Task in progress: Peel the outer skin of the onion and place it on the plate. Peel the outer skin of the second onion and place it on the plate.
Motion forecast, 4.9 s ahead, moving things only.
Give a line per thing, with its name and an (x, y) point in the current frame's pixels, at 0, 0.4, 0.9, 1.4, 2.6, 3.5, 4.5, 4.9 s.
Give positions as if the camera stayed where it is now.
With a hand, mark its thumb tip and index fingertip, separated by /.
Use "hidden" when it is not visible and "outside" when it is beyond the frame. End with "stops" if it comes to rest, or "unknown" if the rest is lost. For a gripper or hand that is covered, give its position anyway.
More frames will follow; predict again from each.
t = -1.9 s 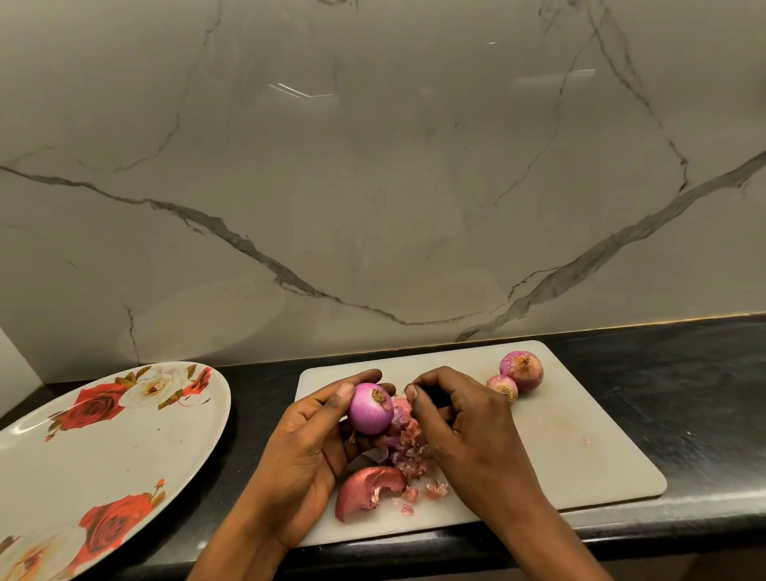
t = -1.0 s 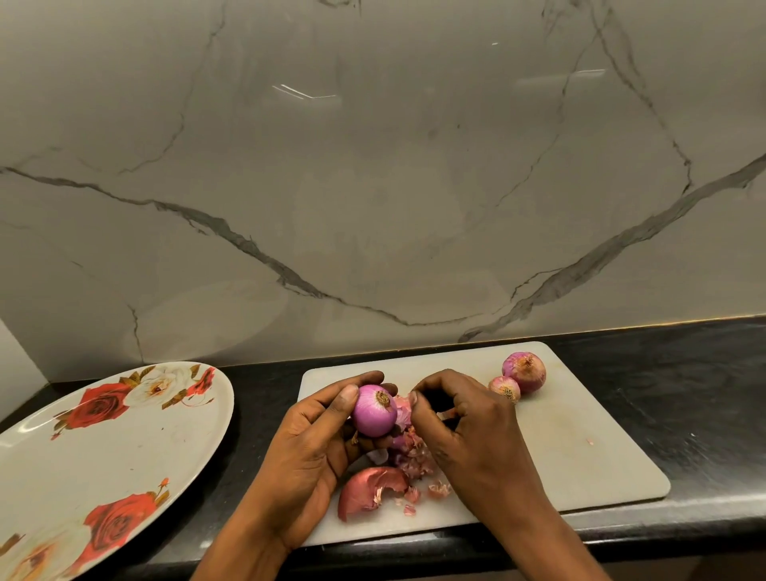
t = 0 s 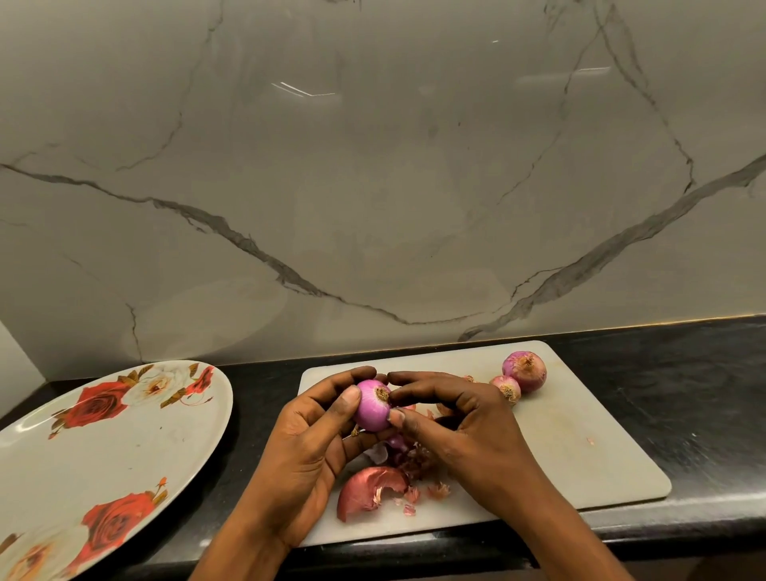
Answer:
small purple onion: (372, 405) (374, 407) (375, 418) (375, 417) (167, 404) hidden (140, 468) hidden
larger striped red onion: (470, 392) (470, 392) (470, 392) (470, 392) hidden hidden (462, 398) (448, 371)
left hand: (351, 396)/(370, 373) (355, 397)/(373, 374) (358, 397)/(383, 387) (356, 394)/(385, 384) (197, 401)/(182, 374) (204, 401)/(187, 378) (422, 354)/(428, 347) (434, 360)/(428, 360)
right hand: (398, 416)/(391, 392) (400, 411)/(394, 387) (400, 409)/(391, 401) (405, 404)/(402, 406) (406, 419)/(387, 412) (402, 423)/(389, 414) (464, 411)/(448, 372) (451, 381)/(434, 357)

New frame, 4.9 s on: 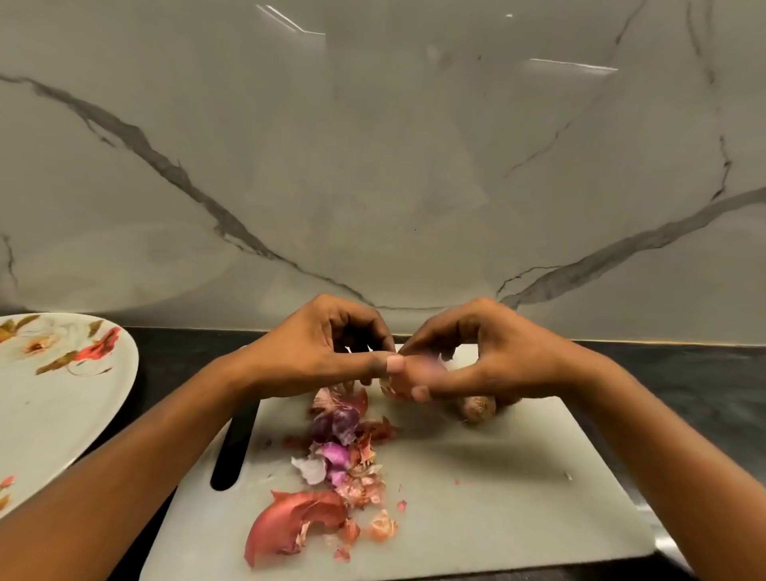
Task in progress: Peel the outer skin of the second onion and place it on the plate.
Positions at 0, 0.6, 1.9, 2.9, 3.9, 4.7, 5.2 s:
larger striped red onion: (416, 375) (411, 346) (402, 349) (400, 352) (381, 356) (387, 346) (389, 336)
left hand: (401, 360)/(393, 356) (395, 357)/(394, 327) (384, 351)/(399, 327) (386, 358)/(399, 326) (362, 344)/(401, 326) (370, 339)/(396, 318) (364, 326)/(394, 307)
right hand: (418, 387)/(401, 354) (408, 380)/(399, 319) (430, 325)/(413, 314) (411, 346)/(401, 320) (440, 336)/(434, 334) (427, 347)/(418, 337) (430, 382)/(418, 371)

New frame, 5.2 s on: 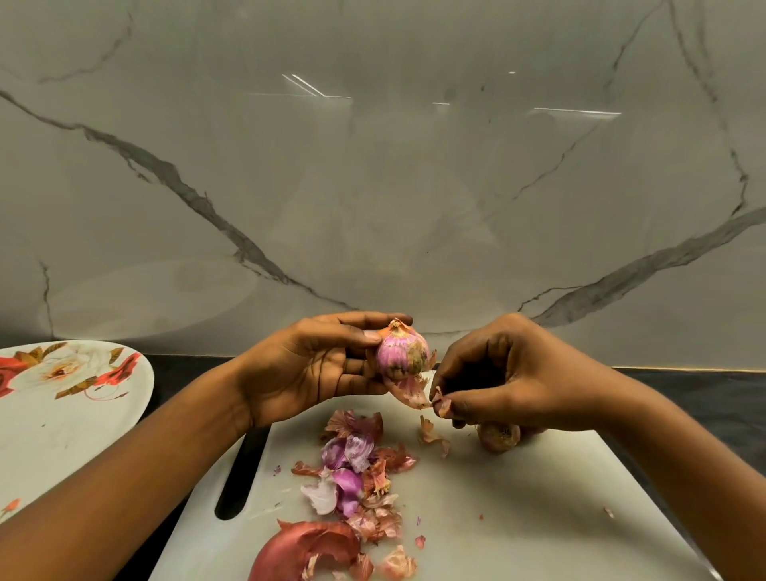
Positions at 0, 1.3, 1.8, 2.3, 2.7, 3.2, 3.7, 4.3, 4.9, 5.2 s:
larger striped red onion: (402, 352) (397, 355) (401, 362) (399, 359) (400, 350) (398, 334) (399, 338) (402, 338) (400, 354) (404, 357)
left hand: (377, 344)/(408, 327) (390, 389)/(406, 335) (405, 404)/(406, 336) (401, 401)/(402, 334) (396, 384)/(404, 327) (382, 340)/(415, 314) (389, 327)/(411, 343) (391, 326)/(409, 346) (395, 335)/(424, 344) (393, 328)/(430, 342)
right hand: (447, 403)/(434, 391) (436, 354)/(429, 346) (426, 370)/(413, 354) (420, 379)/(412, 350) (431, 367)/(420, 341) (450, 354)/(429, 349) (449, 368)/(431, 373) (438, 368)/(427, 374) (433, 370)/(438, 379) (445, 367)/(447, 372)

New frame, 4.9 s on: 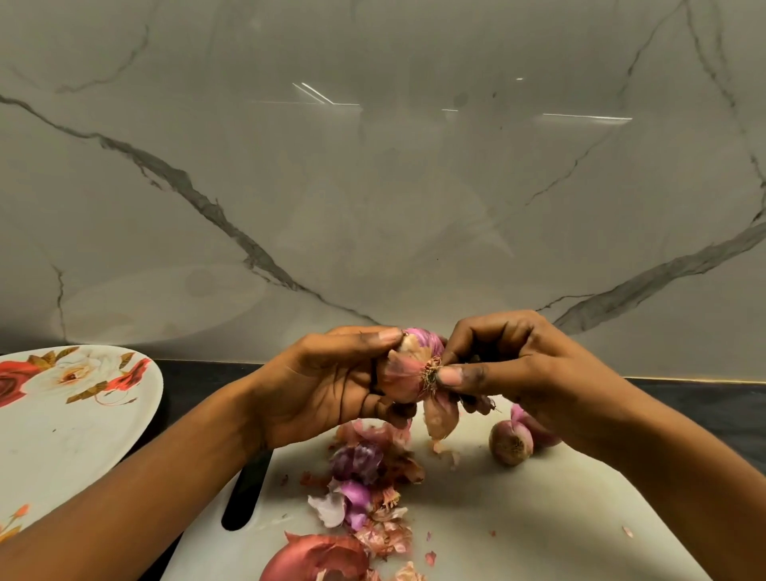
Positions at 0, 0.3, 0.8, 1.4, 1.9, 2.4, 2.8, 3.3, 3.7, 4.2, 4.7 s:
larger striped red onion: (410, 364) (414, 367) (396, 332) (405, 349) (403, 344) (402, 347) (405, 364) (410, 355) (405, 351) stops
left hand: (406, 345)/(435, 354) (404, 338)/(441, 352) (381, 314)/(420, 316) (400, 344)/(413, 326) (396, 321)/(422, 329) (404, 330)/(422, 326) (419, 353)/(424, 349) (411, 344)/(427, 332) (399, 348)/(417, 325) (403, 346)/(419, 332) (399, 341)/(419, 329)
right hand: (444, 381)/(449, 389) (457, 378)/(459, 383) (458, 363)/(458, 364) (419, 396)/(433, 352) (450, 358)/(434, 338) (432, 384)/(427, 365) (435, 380)/(423, 351) (454, 347)/(443, 340) (448, 370)/(445, 353) (439, 368)/(439, 344) (451, 350)/(444, 348)

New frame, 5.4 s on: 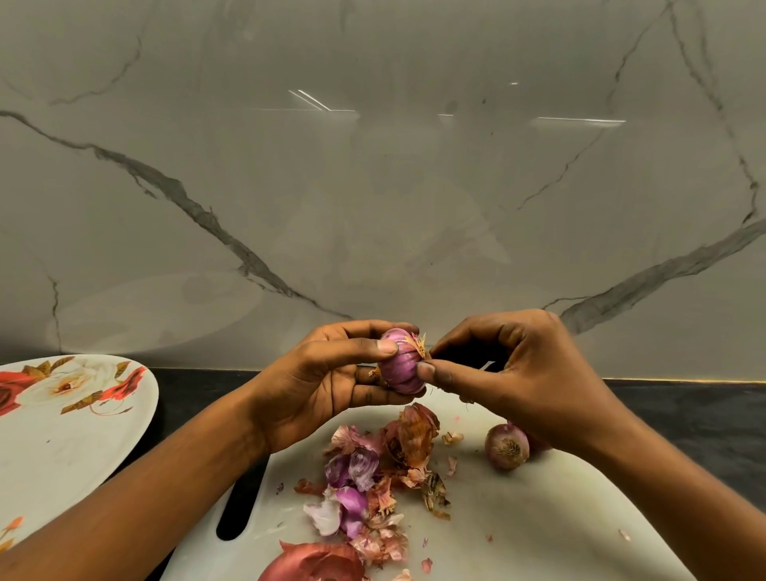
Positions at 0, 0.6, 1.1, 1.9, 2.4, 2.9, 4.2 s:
larger striped red onion: (403, 361) (403, 361) (405, 364) (393, 354) (390, 360) (389, 356) (407, 372)
left hand: (393, 351)/(419, 338) (393, 352)/(418, 338) (398, 364)/(418, 338) (374, 338)/(409, 332) (375, 335)/(422, 339) (377, 325)/(420, 338) (394, 330)/(428, 359)
right hand: (432, 373)/(429, 358) (442, 367)/(434, 365) (428, 381)/(426, 344) (430, 381)/(427, 350) (440, 366)/(427, 353) (431, 373)/(426, 336) (435, 350)/(432, 373)

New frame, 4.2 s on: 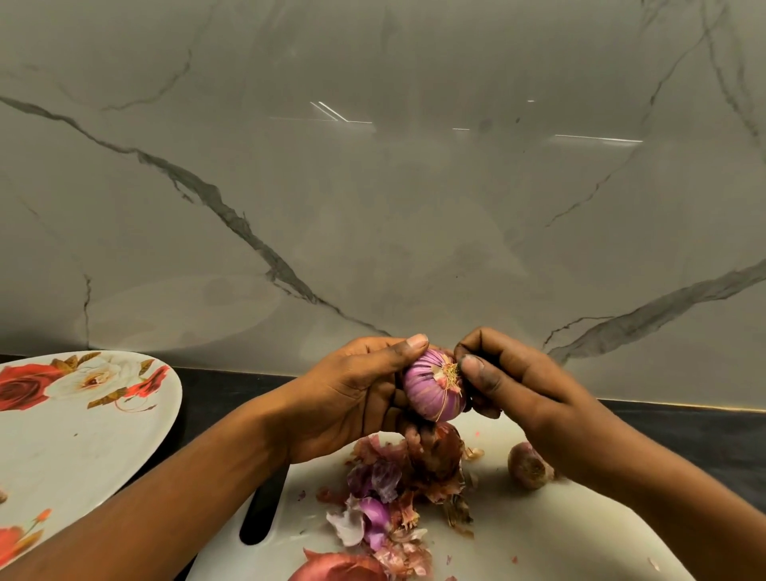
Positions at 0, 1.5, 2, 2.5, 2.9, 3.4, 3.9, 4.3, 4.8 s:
larger striped red onion: (434, 385) (442, 395) (428, 374) (422, 373) (427, 383) (427, 386) (422, 367) (426, 376) (427, 382)
left hand: (424, 341)/(454, 372) (438, 351)/(463, 390) (428, 336)/(448, 357) (423, 328)/(442, 364) (431, 331)/(449, 384) (431, 334)/(447, 392) (418, 320)/(442, 368) (421, 327)/(444, 375) (428, 328)/(445, 380)
right hand: (465, 364)/(461, 387) (454, 377)/(477, 398) (468, 357)/(479, 389) (449, 393)/(431, 342) (452, 401)/(444, 381) (458, 388)/(446, 370) (465, 368)/(462, 364) (460, 378)/(447, 354) (463, 371)/(448, 362)

